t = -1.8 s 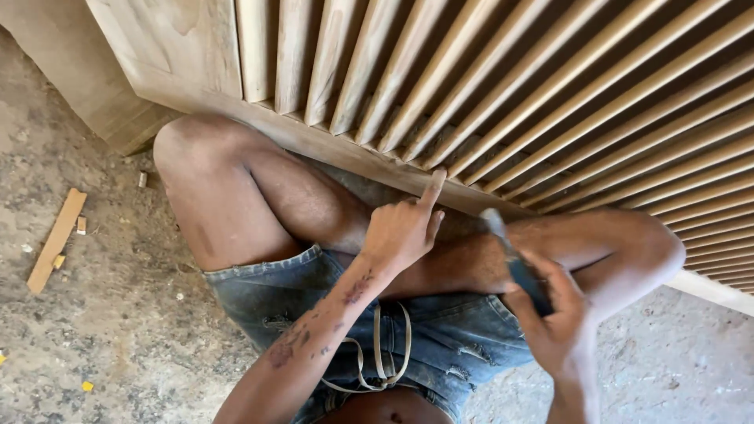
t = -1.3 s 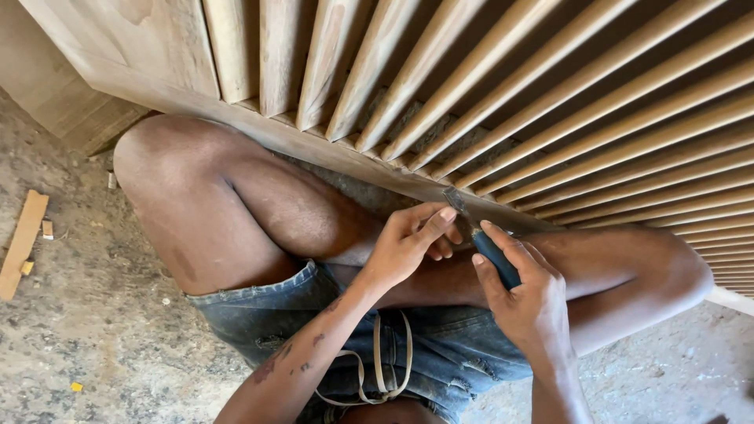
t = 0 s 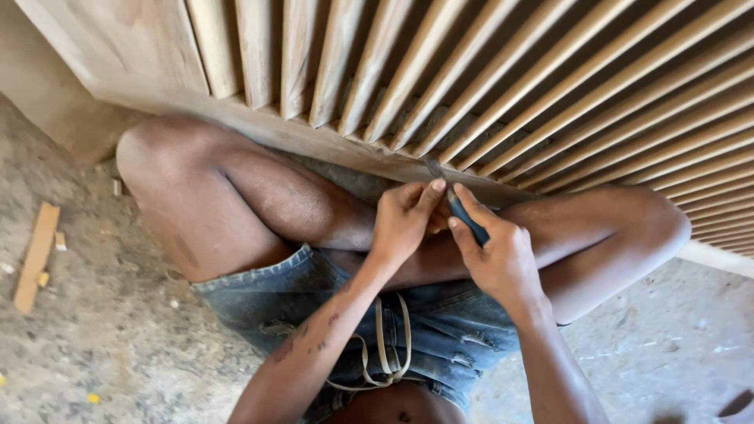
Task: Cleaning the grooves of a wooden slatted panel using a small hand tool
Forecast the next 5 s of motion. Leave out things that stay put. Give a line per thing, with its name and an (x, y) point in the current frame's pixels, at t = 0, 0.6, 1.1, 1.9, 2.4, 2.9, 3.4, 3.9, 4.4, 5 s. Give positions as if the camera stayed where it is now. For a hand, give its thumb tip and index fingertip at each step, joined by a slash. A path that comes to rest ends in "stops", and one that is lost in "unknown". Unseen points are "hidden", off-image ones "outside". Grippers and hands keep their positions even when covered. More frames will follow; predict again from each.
blue-handled chisel: (457, 207) (550, 275) (496, 229) (480, 220) (567, 225) (507, 219) (484, 213) (477, 205) (549, 258) (495, 254)
left hand: (438, 188)/(445, 200) (462, 249)/(452, 247) (469, 209)/(476, 224) (459, 196)/(464, 215) (445, 209)/(453, 181) (472, 220)/(475, 211) (467, 196)/(479, 206) (465, 185)/(471, 208) (453, 205)/(448, 178) (463, 219)/(464, 218)
right hand: (454, 227)/(455, 190) (540, 295)/(549, 261) (498, 247)/(490, 212) (478, 235)/(477, 206) (555, 238)/(568, 192) (508, 243)/(508, 199) (487, 231)/(482, 196) (479, 225)/(468, 194) (540, 278)/(545, 241) (491, 276)/(498, 234)

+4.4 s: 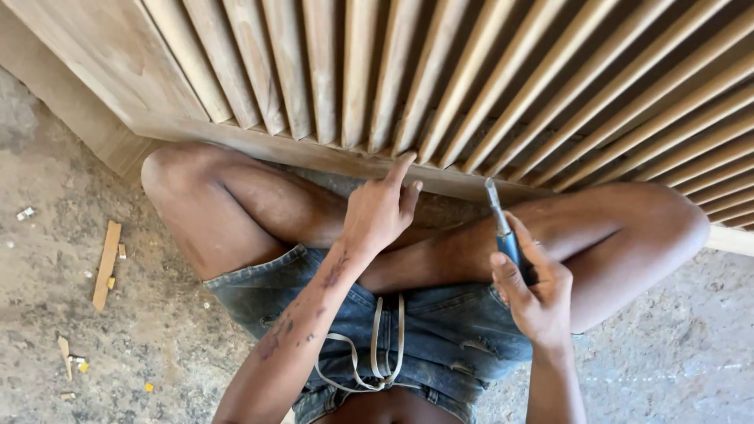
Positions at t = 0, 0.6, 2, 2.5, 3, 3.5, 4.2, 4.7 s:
blue-handled chisel: (505, 236) (449, 233) (421, 193) (498, 244) (448, 215) (424, 197) (465, 213) (447, 211)
left hand: (414, 188)/(410, 163) (414, 198)/(420, 199) (412, 170)/(420, 193) (431, 192)/(425, 167) (428, 197)/(434, 204) (410, 175)/(424, 196) (412, 184)/(411, 156) (417, 193)/(422, 194)
right hand: (495, 255)/(503, 219) (447, 256)/(450, 212) (420, 217)/(417, 170) (490, 260)/(495, 225) (446, 233)/(439, 196) (423, 215)/(418, 177) (458, 226)/(451, 208) (446, 232)/(445, 188)

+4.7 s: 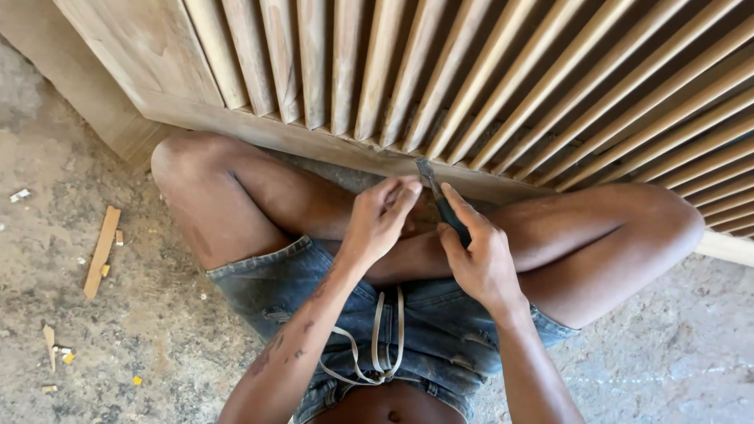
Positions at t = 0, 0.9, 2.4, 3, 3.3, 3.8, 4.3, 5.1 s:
blue-handled chisel: (444, 206) (425, 191) (427, 190) (450, 185) (489, 198) (465, 195) (439, 192) (427, 183)
left hand: (414, 189)/(419, 190) (410, 164)/(417, 178) (418, 170)/(430, 176) (396, 168)/(399, 164) (419, 177)/(418, 154) (428, 182)/(422, 150) (405, 189)/(410, 181) (411, 167)/(414, 180)
right hand: (444, 227)/(442, 183) (427, 212)/(428, 174) (417, 201)/(426, 172) (446, 200)/(453, 167) (478, 213)/(483, 179) (454, 213)/(462, 183) (435, 208)/(437, 174) (421, 205)/(428, 171)

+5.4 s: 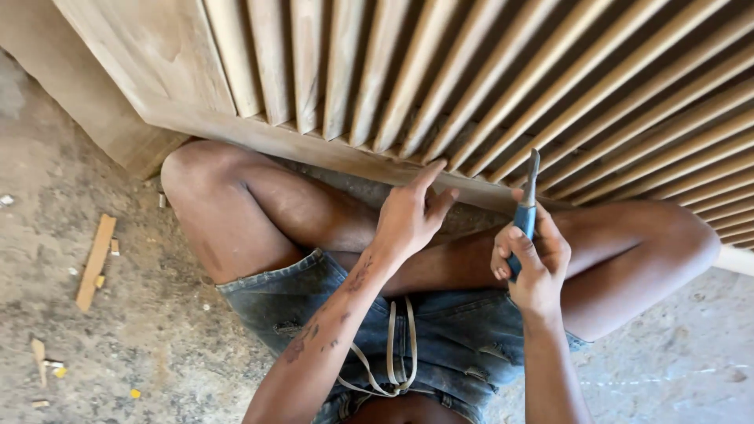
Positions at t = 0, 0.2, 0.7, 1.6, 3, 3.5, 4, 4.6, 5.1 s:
blue-handled chisel: (525, 214) (527, 217) (507, 210) (450, 197) (516, 229) (471, 232) (465, 227) (456, 219) (461, 215)
left hand: (450, 191)/(442, 163) (456, 191)/(451, 167) (469, 200)/(449, 163) (437, 166)/(438, 196) (417, 241)/(419, 231) (444, 216)/(449, 205) (425, 210)/(439, 208) (442, 197)/(445, 213) (447, 191)/(450, 209)
right hand: (514, 227)/(517, 191) (514, 232)/(518, 194) (498, 233)/(502, 198) (449, 219)/(457, 184) (514, 242)/(502, 216) (469, 246)/(464, 210) unknown

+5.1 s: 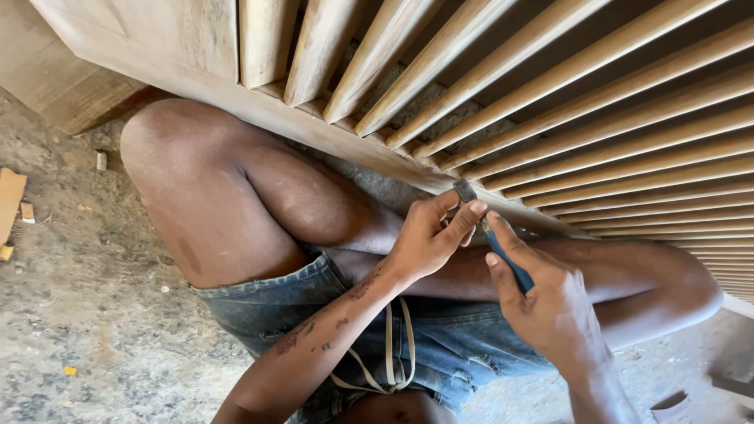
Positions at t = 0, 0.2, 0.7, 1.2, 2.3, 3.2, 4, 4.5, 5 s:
blue-handled chisel: (492, 238) (494, 235) (490, 244) (491, 245) (498, 244) (484, 230) (499, 236) (506, 239) (474, 221)
left hand: (481, 209)/(477, 226) (482, 209)/(480, 227) (481, 208)/(474, 242) (480, 203)/(474, 237) (486, 211)/(489, 233) (471, 196)/(477, 226) unknown
right hand: (494, 261)/(494, 219) (494, 264)/(495, 219) (490, 270)/(484, 224) (490, 263)/(484, 218) (498, 267)/(496, 226) (483, 261)/(479, 208) unknown

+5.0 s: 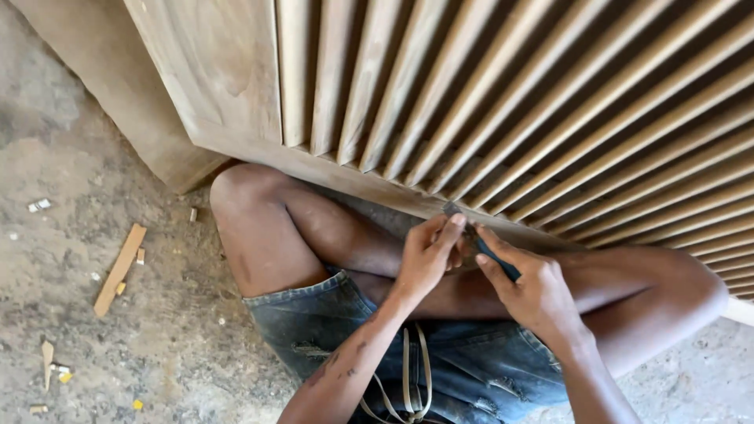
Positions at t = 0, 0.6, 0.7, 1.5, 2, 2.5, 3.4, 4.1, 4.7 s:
blue-handled chisel: (482, 243) (478, 238) (480, 240) (493, 252) (493, 254) (487, 251) (500, 267) (542, 293) (489, 255)
left hand: (460, 223)/(464, 243) (465, 214)/(472, 228) (468, 215)/(474, 232) (476, 228)/(485, 248) (480, 226)/(485, 247) (471, 225)/(477, 249) (470, 237)/(468, 233) (477, 248)/(469, 218) (474, 234)/(478, 251)
right hand: (482, 261)/(483, 230) (474, 260)/(477, 226) (476, 263)/(480, 228) (493, 273)/(485, 237) (493, 270)/(486, 235) (489, 277)/(479, 236) (497, 283)/(497, 245) (539, 313)/(539, 278) (490, 270)/(484, 239)

